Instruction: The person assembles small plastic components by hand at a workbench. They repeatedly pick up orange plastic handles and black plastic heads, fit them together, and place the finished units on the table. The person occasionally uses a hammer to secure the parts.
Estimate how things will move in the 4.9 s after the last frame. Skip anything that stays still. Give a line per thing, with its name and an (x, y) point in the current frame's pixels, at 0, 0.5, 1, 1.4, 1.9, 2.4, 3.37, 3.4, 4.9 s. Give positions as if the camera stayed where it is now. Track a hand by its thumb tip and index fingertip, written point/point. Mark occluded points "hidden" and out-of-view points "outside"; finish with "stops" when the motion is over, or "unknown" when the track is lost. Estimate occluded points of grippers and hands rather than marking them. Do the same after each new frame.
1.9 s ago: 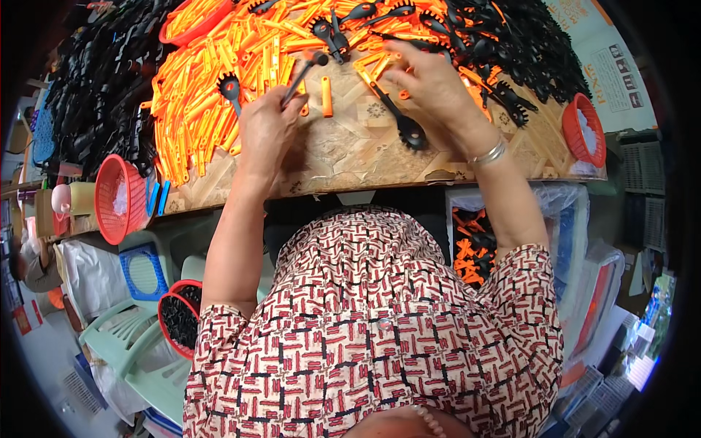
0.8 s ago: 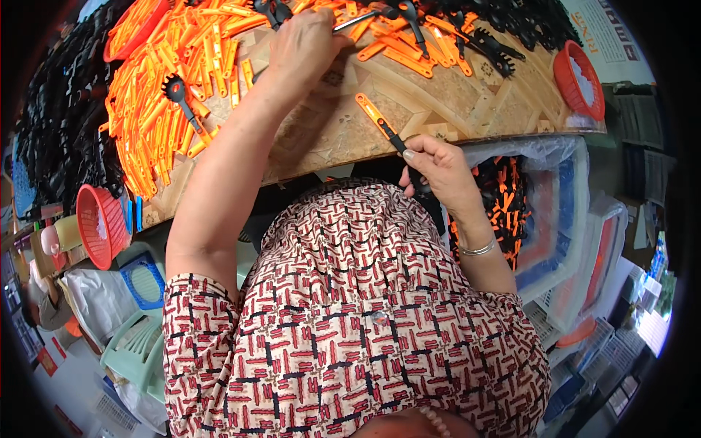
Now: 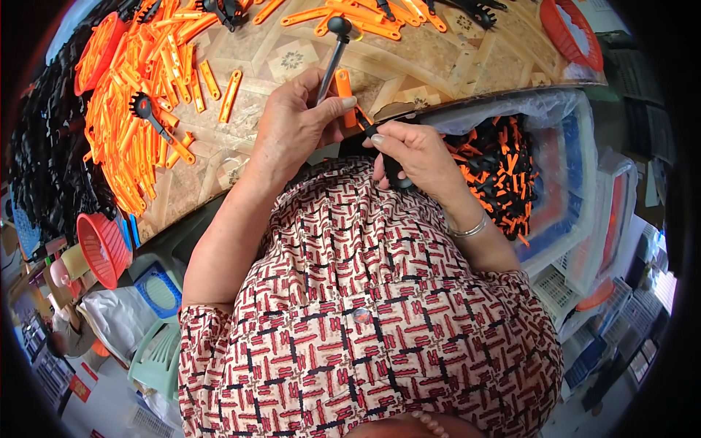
small hammer: (324, 88) (323, 90) (330, 96) (322, 121) (306, 117) (171, 122) (350, 172) (352, 172) (295, 96)
black spoon with orange handle: (372, 134) (370, 135) (375, 134) (376, 131) (374, 136) (443, 142) hidden hidden hidden
orange handle piece: (346, 96) (348, 101) (350, 104) (355, 108) (354, 109) (418, 113) hidden hidden hidden
black pasta server with orange handle: (161, 129) (161, 129) (161, 129) (161, 129) (161, 129) (161, 129) (363, 166) (363, 167) (369, 140)
orange handle piece: (230, 95) (230, 95) (230, 95) (230, 95) (230, 95) (230, 95) (230, 95) (230, 95) (341, 116)
left hand: (353, 100)/(345, 98) (355, 103)/(347, 102) (355, 105)/(349, 101) (303, 145)/(310, 116) (289, 152)/(301, 106) (187, 123)/(169, 130) (326, 164)/(343, 148) (326, 166)/(345, 151) (324, 95)/(325, 97)
right hand: (371, 138)/(366, 151) (371, 137)/(363, 149) (368, 125)/(371, 151) (372, 124)/(376, 152) (369, 129)/(366, 146) (437, 135)/(437, 149) (399, 162)/(373, 158) (397, 162)/(370, 158) (379, 144)/(361, 148)

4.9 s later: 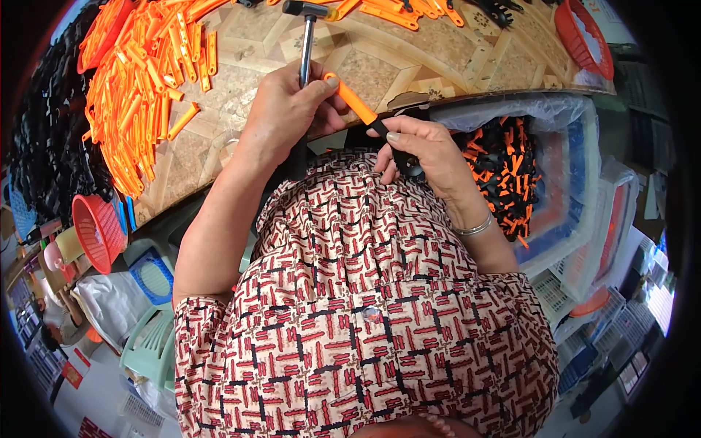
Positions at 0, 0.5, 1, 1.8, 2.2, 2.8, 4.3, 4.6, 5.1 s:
small hammer: (303, 79) (312, 77) (301, 122) (255, 98) (177, 93) (172, 120) stops
black pasta server with orange handle: (379, 127) (383, 128) (380, 124) (461, 127) hidden hidden hidden hidden hidden
orange handle piece: (353, 100) (355, 98) (359, 99) (435, 96) hidden hidden hidden hidden hidden
left hand: (335, 78)/(335, 81) (343, 76)/(339, 73) (288, 142)/(293, 113) (254, 116)/(252, 93) (179, 91)/(165, 69) outside unknown
right hand: (390, 132)/(370, 135) (372, 118)/(374, 145) (372, 116)/(372, 140) (452, 123)/(447, 138) (473, 59)/(503, 21) (375, 15)/outside outside outside outside

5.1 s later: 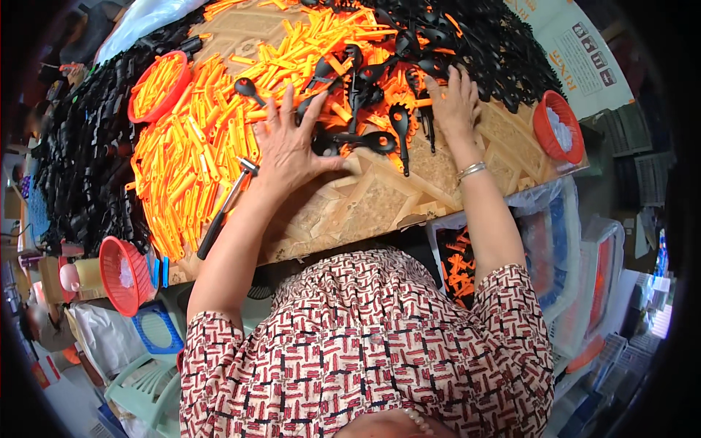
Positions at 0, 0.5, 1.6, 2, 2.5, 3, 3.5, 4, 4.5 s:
heap of orange handles and black heads: (345, 82) (322, 50) (333, 75) (335, 67) (323, 79) (291, 91) (271, 127) stops
black spoon head: hidden hidden hidden hidden (395, 61) (325, 63) (408, 111) (381, 150) (400, 153)
black pasta server head: hidden hidden hidden hidden hidden (325, 138) (352, 151) stops
left hand: (348, 166)/(325, 95) (371, 131)/(373, 72) (258, 77)/(258, 56) (334, 108)/(342, 82) (355, 76)/(350, 48) (295, 80)/(308, 55) (286, 126)/(287, 107) (297, 120)/(300, 102) (310, 124)/(312, 108)
right hand: (422, 80)/(450, 67) (377, 66)/(388, 52) (432, 85)/(444, 75) (423, 93)/(422, 66) (402, 80)/(413, 53) (319, 76)/(339, 45) (404, 111)/(408, 82) (382, 152)/(379, 127) (399, 160)/(397, 143)

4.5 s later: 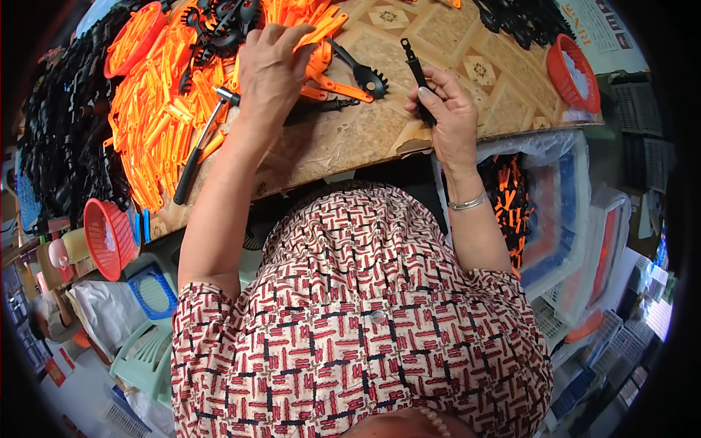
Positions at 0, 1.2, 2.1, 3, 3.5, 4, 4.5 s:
black spoon head: (421, 81) (367, 113) (346, 109) (342, 136) (367, 111) (473, 65) (473, 65)
orange handle piece: hidden (322, 107) (295, 104) (325, 137) (320, 117) (432, 24) (432, 24)
black spoon head: (318, 107) (318, 107) (318, 107) (318, 107) (318, 107) (284, 135) (313, 138)
left hand: (310, 46)/(311, 27) (310, 106)/(317, 94) (297, 110)/(302, 90) (318, 143)/(323, 132) (294, 123)/(303, 104) (271, 141)/(267, 121) (310, 147)/(301, 138)
right hand: (420, 89)/(417, 70) (369, 118)/(360, 113) (354, 118)/(347, 105) (345, 134)/(345, 130) (365, 112)/(363, 105) (383, 90)/(383, 81) (339, 160)/(341, 153)

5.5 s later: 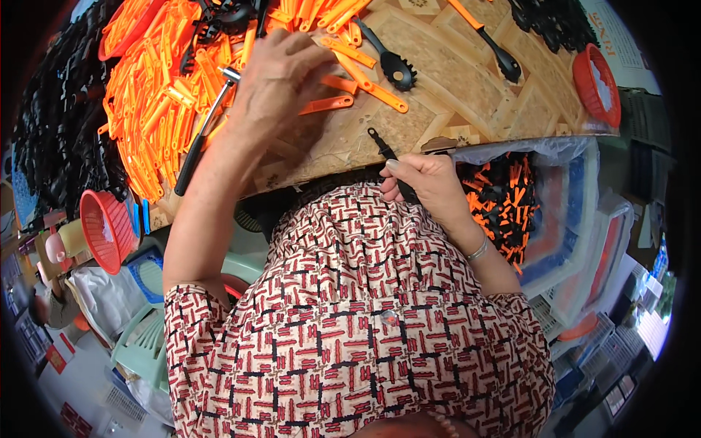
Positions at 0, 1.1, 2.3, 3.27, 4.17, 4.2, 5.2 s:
black spoon head: (394, 164) (403, 169) (411, 162) (488, 40) stops
orange handle piece: (337, 83) (372, 138) (377, 140) hidden hidden hidden hidden
orange handle piece: hidden hidden hidden (299, 81) (326, 61) (321, 69) (281, 82)
left hand: (329, 71)/(332, 55) (354, 135)/(365, 123) (352, 118)/(360, 80) (294, 68)/(292, 57) (308, 69)/(320, 57) (308, 72)/(319, 60) (263, 49)/(265, 44)
right hand: (388, 164)/(383, 178) (387, 161)/(387, 176) (404, 160)/(403, 167) outside outside outside (397, 11)/outside

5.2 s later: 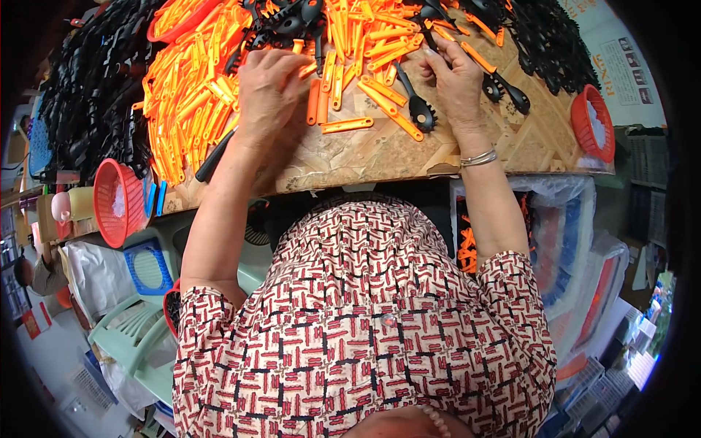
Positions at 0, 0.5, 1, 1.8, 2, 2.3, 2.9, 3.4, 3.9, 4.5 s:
black utensil head: (432, 44) (426, 43) (404, 83) (385, 129) (383, 138) (379, 140) hidden hidden hidden hidden
orange handle piece: hidden (348, 85) (350, 81) (343, 117) (350, 127) (350, 129) (481, 25) hidden hidden hidden
black pasta server head: hidden hidden hidden hidden hidden hidden (321, 40) (321, 40) (340, 36) (332, 34)
left hand: (302, 68)/(304, 64) (348, 92)/(340, 74) (333, 90)/(343, 69) (332, 124)/(345, 109) (334, 131)/(347, 117) (337, 134)/(340, 123) (349, 85)/(345, 76) (345, 126)/(340, 115) (350, 126)/(344, 114) (330, 121)/(327, 114)
right hand: (424, 52)/(424, 39) (422, 54)/(420, 47) (403, 82)/(394, 84) (375, 125)/(366, 130) (376, 138)/(365, 142) (378, 146)/(365, 142) (463, 43)/(477, 27) (338, 11)/(319, 6) (353, 17)/(345, 11) (499, 64)/(505, 49)

